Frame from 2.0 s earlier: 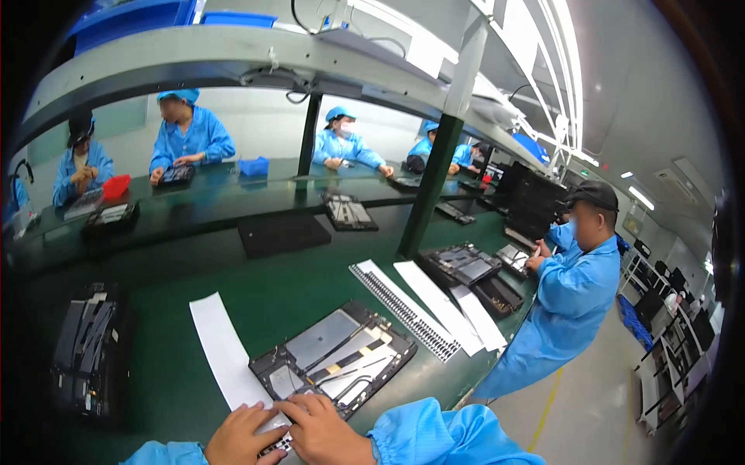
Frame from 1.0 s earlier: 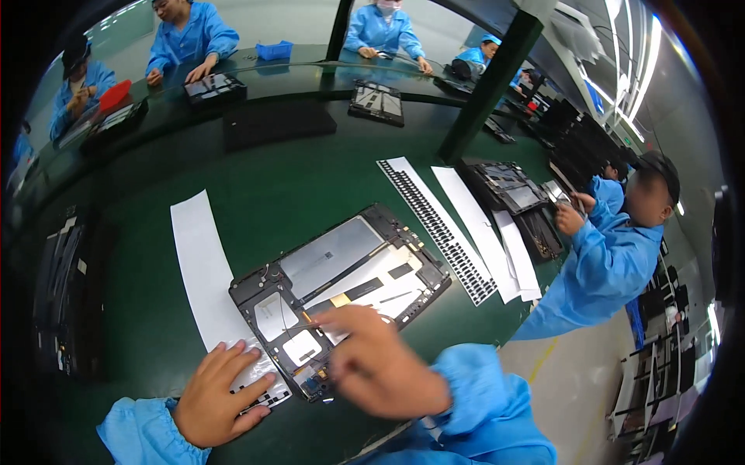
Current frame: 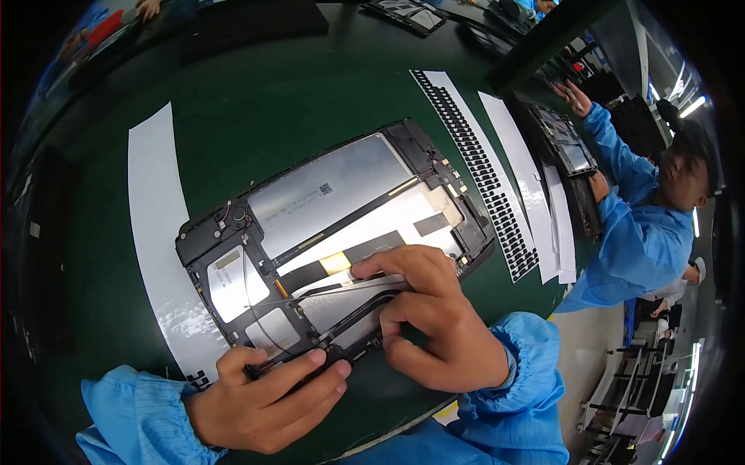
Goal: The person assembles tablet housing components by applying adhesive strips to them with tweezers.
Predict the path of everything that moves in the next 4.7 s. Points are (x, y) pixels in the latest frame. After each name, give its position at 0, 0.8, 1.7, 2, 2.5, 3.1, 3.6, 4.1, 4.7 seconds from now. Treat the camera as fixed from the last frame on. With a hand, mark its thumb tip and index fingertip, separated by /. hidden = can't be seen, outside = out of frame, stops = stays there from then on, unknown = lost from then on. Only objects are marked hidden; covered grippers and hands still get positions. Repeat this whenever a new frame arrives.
black tablet housing with silver plates: (335, 242) (328, 246) (334, 250) (334, 250) (334, 250) (337, 222) (333, 220) (346, 218) (347, 216)
white backing sheet with black adhesive strips: (161, 238) (161, 238) (168, 247) (161, 245) (144, 259) (165, 190) stops
left hand: (304, 403)/(324, 388) (323, 396)/(345, 375) (230, 390)/(236, 365) (225, 388)/(243, 367) (223, 403)/(240, 379) (373, 357)/(390, 334) (392, 342)/(411, 320) (393, 337)/(421, 317) (388, 338)/(417, 323)

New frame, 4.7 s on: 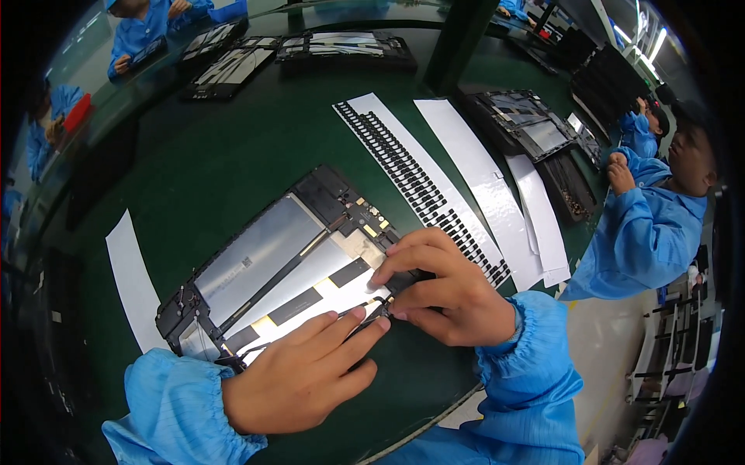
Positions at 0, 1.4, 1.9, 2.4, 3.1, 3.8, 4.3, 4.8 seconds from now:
black tablet housing with silver plates: (291, 277) (293, 287) (284, 305) (68, 322) (64, 333) (68, 334) (52, 340) (52, 340)
stack of tablet housings and foam pads: (55, 331) (55, 331) (55, 331) (55, 331) (55, 331) (77, 343) (71, 350) (71, 350)
black foam pad: (105, 172) (105, 172) (105, 172) (105, 172) (105, 172) (105, 172) (105, 172) (65, 224)
black tablet housing with silver plates: (233, 70) (233, 70) (233, 70) (233, 70) (233, 70) (233, 70) (233, 70) (136, 114)
left hand: (345, 380)/(369, 364) (324, 387)/(342, 332) (250, 432)/(199, 377) (163, 457)/(90, 416) unknown
right hand: (402, 315)/(402, 310) (407, 311)/(408, 295) (393, 290)/(407, 231) (114, 211)/(153, 97) (48, 246)/(64, 212) (75, 337)/(88, 297) (179, 145)/(190, 145) (177, 118)/(191, 125)

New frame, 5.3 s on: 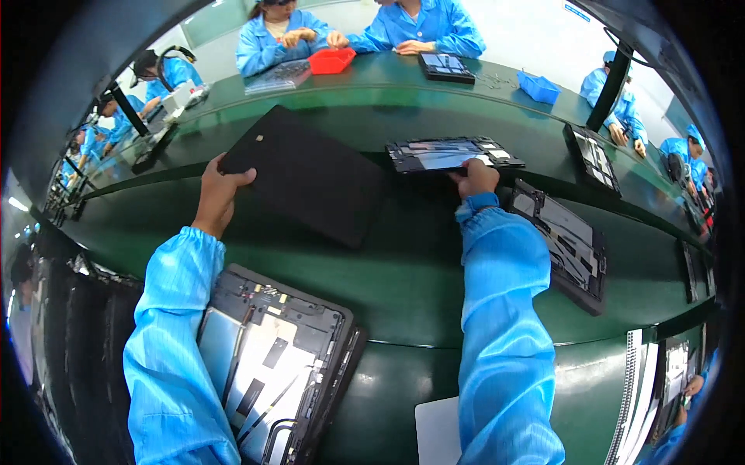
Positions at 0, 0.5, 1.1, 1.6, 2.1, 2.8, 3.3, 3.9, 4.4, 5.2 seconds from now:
white backing sheet with black adhesive strips: (438, 432) (438, 432) (438, 432) (374, 453) (388, 464) outside outside outside outside outside
black foam pad: (305, 174) (371, 153) outside hidden hidden hidden hidden hidden hidden hidden
black tablet housing with silver plates: (454, 155) (619, 174) (529, 398) (490, 459) (504, 450) outside outside outside hidden hidden
tablet housing with black foam pad: (559, 242) (559, 242) (559, 242) (559, 242) (559, 242) (559, 242) (458, 204) (507, 428) (479, 441) (504, 458)
left hand: (254, 168)/(236, 151) (188, 123)/(178, 116) outside/(392, 443) outside/(430, 445) outside/(453, 440) (388, 413)/(383, 358) (380, 189)/(350, 176) outside/(426, 461) outside/(386, 450) outside/(363, 435)
right hand: (467, 156)/(464, 156) (671, 199)/(665, 194) (576, 386)/(571, 374) (567, 434)/(568, 408) unknown

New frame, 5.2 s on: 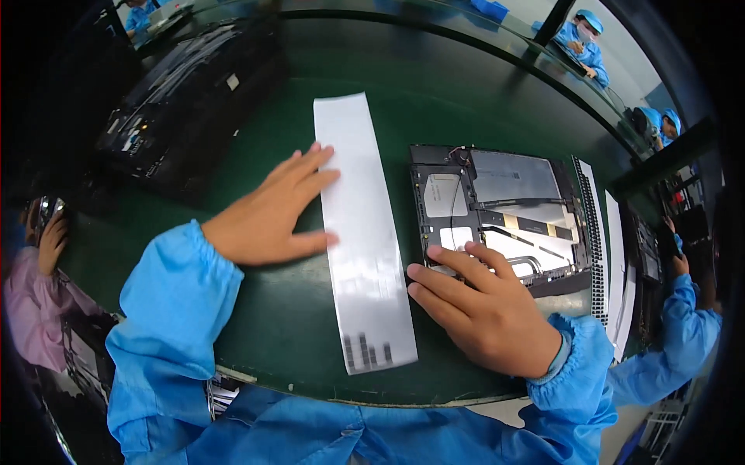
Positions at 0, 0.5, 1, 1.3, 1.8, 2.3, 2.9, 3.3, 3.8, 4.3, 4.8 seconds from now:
white backing sheet with black adhesive strips: (361, 232) (363, 186) (362, 177) (371, 175) (372, 161) (372, 161) (372, 161) (372, 161) (372, 161) (372, 161) (359, 198)
tablet housing with black foam pad: (501, 219) (501, 225) (501, 225) (501, 225) (498, 222) (499, 207) (487, 217) (490, 218) (485, 221) (486, 218) (495, 223)
left hand: (325, 236)/(337, 171) (339, 265)/(371, 246) (337, 287)/(363, 264) (342, 280)/(370, 259) (393, 307)/(404, 202) (429, 304)/(471, 277) (431, 309)/(465, 295) (450, 314)/(479, 310) (450, 314)/(472, 310) (447, 308)/(493, 303) (333, 290)/(372, 273)
right hand: (444, 316)/(421, 295) (385, 333)/(386, 316) (367, 306)/(377, 313) (368, 302)/(375, 300) (579, 271)/(576, 271) (522, 297)/(528, 290) (518, 289)/(528, 282) (517, 292)/(525, 283) (515, 297)/(522, 281) (522, 291)/(528, 276) (389, 330)/(394, 321)

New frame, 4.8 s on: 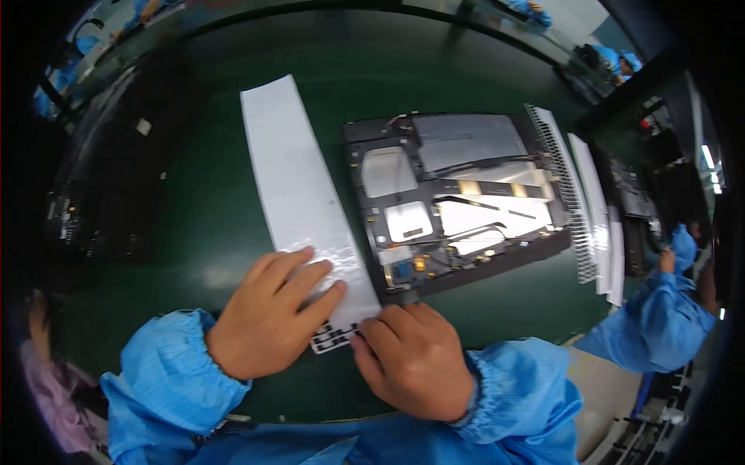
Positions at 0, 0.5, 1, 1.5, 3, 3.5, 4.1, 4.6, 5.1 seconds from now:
white backing sheet with black adhesive strips: (305, 209) (308, 195) (304, 140) stops
tablet housing with black foam pad: (456, 200) (456, 200) (455, 194) (442, 186) (452, 181) (449, 188) (397, 32) (80, 128) (104, 142)
left hand: (303, 313)/(337, 289) (317, 315)/(337, 285) (424, 310)/(463, 294) (470, 309)/(498, 282) (481, 287)/(512, 270) (358, 304)/(344, 192) (233, 309)/(145, 183) (64, 217)/(32, 211) (46, 234)/(61, 199)
right hand: (369, 342)/(372, 335) (344, 346)/(349, 342) (575, 255)/(573, 254) (547, 254)/(551, 251) (535, 250)/(543, 245) (545, 210)/(550, 190) (671, 123)/(644, 66) outside/(167, 11) (158, 29)/(172, 40)

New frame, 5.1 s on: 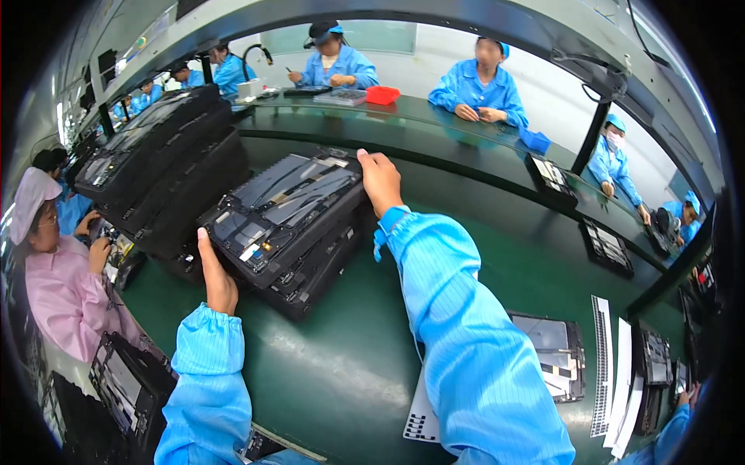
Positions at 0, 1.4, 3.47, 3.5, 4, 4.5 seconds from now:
white backing sheet with black adhesive strips: (423, 413) (442, 345) (442, 331) stops
black tablet housing with silver plates: (547, 358) (547, 358) (509, 368) stops
tablet housing with black foam pad: (289, 209) (306, 210) stops
left hand: (200, 229)/(224, 215) (398, 428)/(426, 413) (477, 422)/(489, 417) (477, 423)/(489, 418) (480, 424)/(491, 420) (478, 425)/(488, 425)
right hand: (361, 149)/(364, 161) (433, 445)/(438, 439) (521, 418)/(526, 412) (522, 419)/(526, 413) stops

